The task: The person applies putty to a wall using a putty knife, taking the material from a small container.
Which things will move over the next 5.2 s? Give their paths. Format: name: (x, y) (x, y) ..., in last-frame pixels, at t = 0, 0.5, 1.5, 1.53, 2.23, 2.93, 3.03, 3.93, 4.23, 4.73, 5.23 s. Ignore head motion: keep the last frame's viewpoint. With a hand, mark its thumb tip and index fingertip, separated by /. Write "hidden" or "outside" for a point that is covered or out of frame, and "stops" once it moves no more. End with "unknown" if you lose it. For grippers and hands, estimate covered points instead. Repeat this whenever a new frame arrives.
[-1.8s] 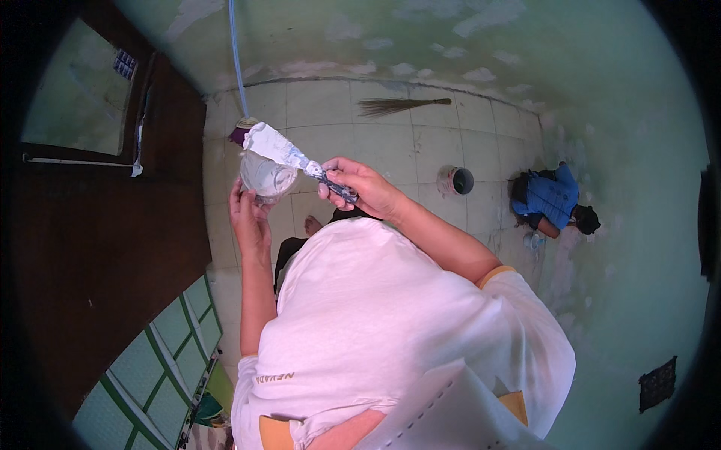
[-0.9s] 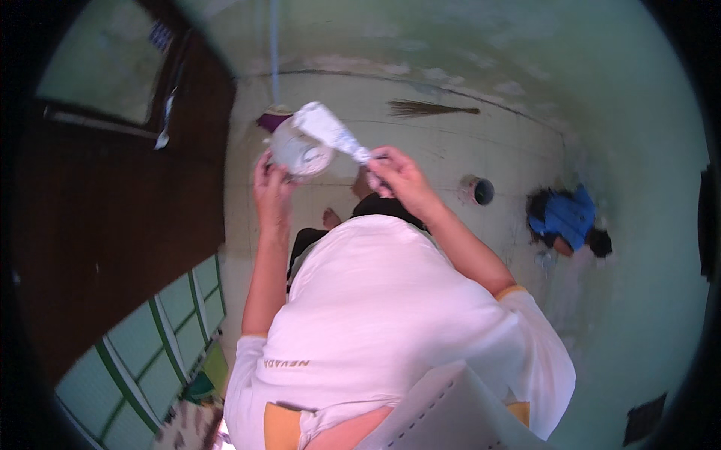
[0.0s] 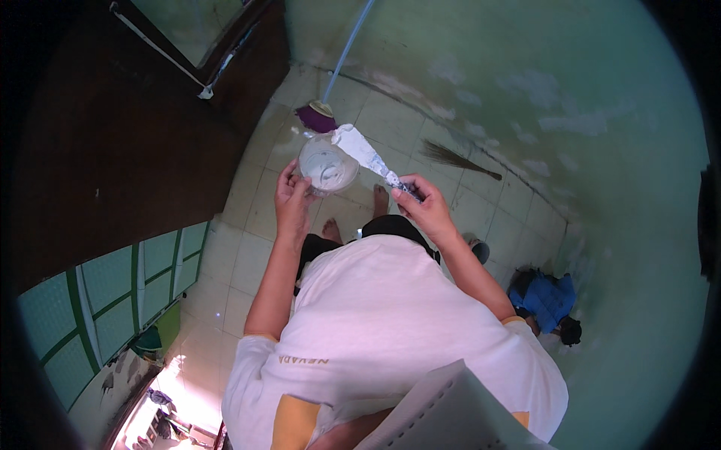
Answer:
small clear plastic putty container: (328, 164) (326, 159) (322, 151) (322, 151) (334, 147) (333, 155) (331, 157) (330, 156) (330, 157) stops
putty knife with dark handle: (376, 164) (415, 114) (415, 86) (414, 85) (413, 89) (392, 83) (389, 78) (403, 69) (390, 76) (387, 78) (396, 74)
left hand: (307, 179)/(298, 162) (308, 175)/(297, 162) (304, 166)/(297, 157) (303, 165)/(296, 157) (316, 160)/(309, 155) (316, 168)/(309, 163) (315, 171)/(308, 165) (313, 168)/(307, 165) (314, 169)/(307, 166) (316, 173)/(311, 171) (316, 173)/(312, 171)
right hand: (394, 192)/(395, 186) (426, 141)/(425, 142) (416, 92)/(418, 99) (416, 90)/(417, 97) (415, 93)/(417, 103) (394, 87)/(396, 94) (392, 82)/(395, 88) (405, 73)/(407, 79) (391, 78)/(396, 81) (390, 80)/(394, 84) (397, 77)/(400, 82)

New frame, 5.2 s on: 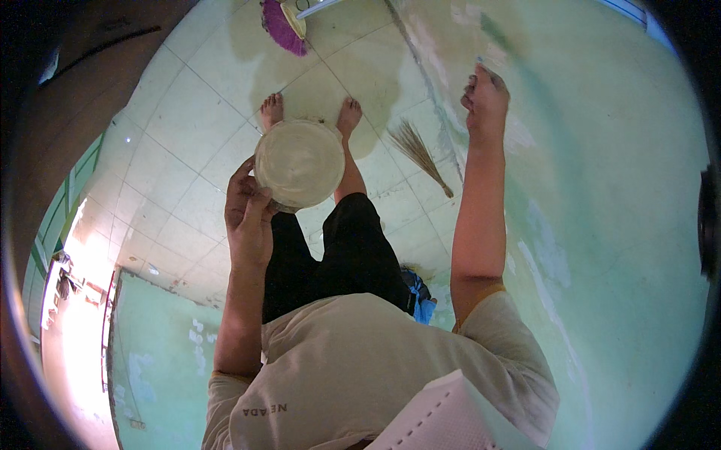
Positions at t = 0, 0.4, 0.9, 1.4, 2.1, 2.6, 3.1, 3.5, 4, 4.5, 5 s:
small clear plastic putty container: (299, 164) (298, 163) (297, 164) (308, 161) (306, 158) (313, 157) (312, 155) (307, 154) (308, 155) (317, 153) (336, 154)
putty knife with dark handle: (479, 57) (471, 37) (460, 39) (449, 33) (453, 36) (457, 37) (475, 61) (488, 68) (452, 25) (473, 66) (481, 76)
left hand: (261, 189)/(255, 162) (264, 185)/(256, 159) (266, 186)/(257, 159) (274, 181)/(266, 154) (276, 178)/(266, 152) (278, 177)/(272, 152) (273, 175)/(269, 151) (275, 175)/(266, 150) (276, 178)/(267, 152) (285, 177)/(276, 149) (300, 179)/(288, 145)
right hand: (477, 66)/(472, 70) (476, 44)/(472, 53) (462, 56)/(461, 57) (451, 50)/(450, 51) (456, 49)/(456, 51) (455, 50)/(458, 51) (473, 78)/(477, 74) (481, 88)/(483, 86) (453, 36)/(462, 36) (473, 80)/(481, 78) (481, 87)/(488, 85)

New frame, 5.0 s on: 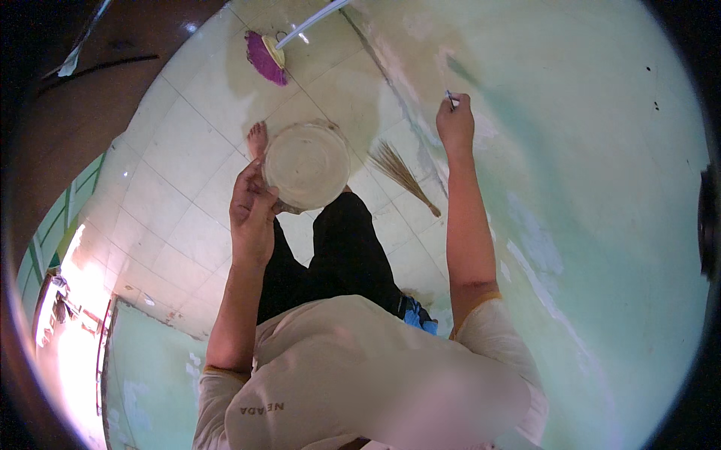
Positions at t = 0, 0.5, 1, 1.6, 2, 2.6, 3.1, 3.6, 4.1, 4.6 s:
small clear plastic putty container: (305, 166) (293, 171) (295, 171) (313, 205) (293, 205) (294, 203) (283, 197) (290, 190) (312, 192) (334, 199)
putty knife with dark handle: (447, 89) (452, 93) (490, 96) (622, 140) (603, 137) (557, 86) (557, 44) (553, 40) (605, 82) (616, 88)
left hand: (272, 189)/(263, 159) (260, 194)/(251, 163) (259, 193)/(252, 159) (251, 249)/(230, 182) (234, 252)/(213, 189) (226, 249)/(207, 186) (225, 242)/(202, 179) (229, 236)/(205, 175) (248, 238)/(225, 172) (269, 239)/(251, 169)
right hand: (447, 99)/(455, 97) (451, 106)/(460, 102) (490, 120)/(497, 115) (612, 174)/(607, 162) (593, 174)/(587, 161) (566, 138)/(570, 132) (571, 88)/(580, 77) (564, 82)/(576, 68) (602, 136)/(605, 135) (614, 137)/(614, 138)

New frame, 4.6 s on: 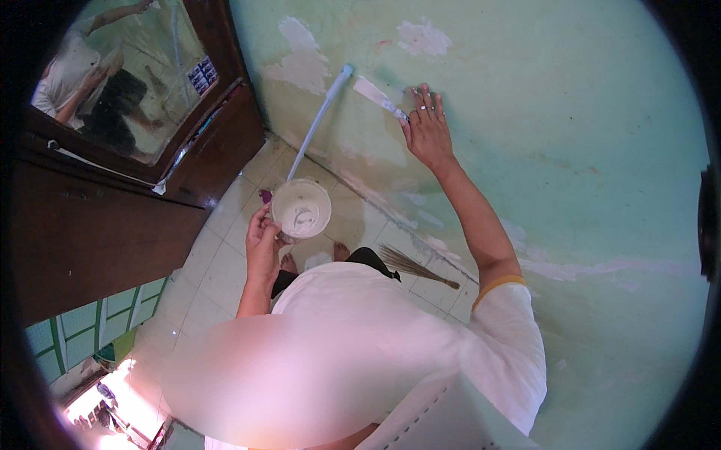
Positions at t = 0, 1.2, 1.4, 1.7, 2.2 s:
small clear plastic putty container: (301, 209) (288, 210) (285, 212) (287, 208) (282, 213)
putty knife with dark handle: (385, 102) (439, 125) (429, 135) (411, 109) (406, 109)
left hand: (278, 223)/(271, 205) (266, 226)/(260, 207) (262, 227)/(256, 210) stops
right hand: (404, 119)/(416, 118) (445, 147)/(454, 152) (435, 158)/(443, 161) (421, 128)/(430, 130) (412, 130)/(419, 133)

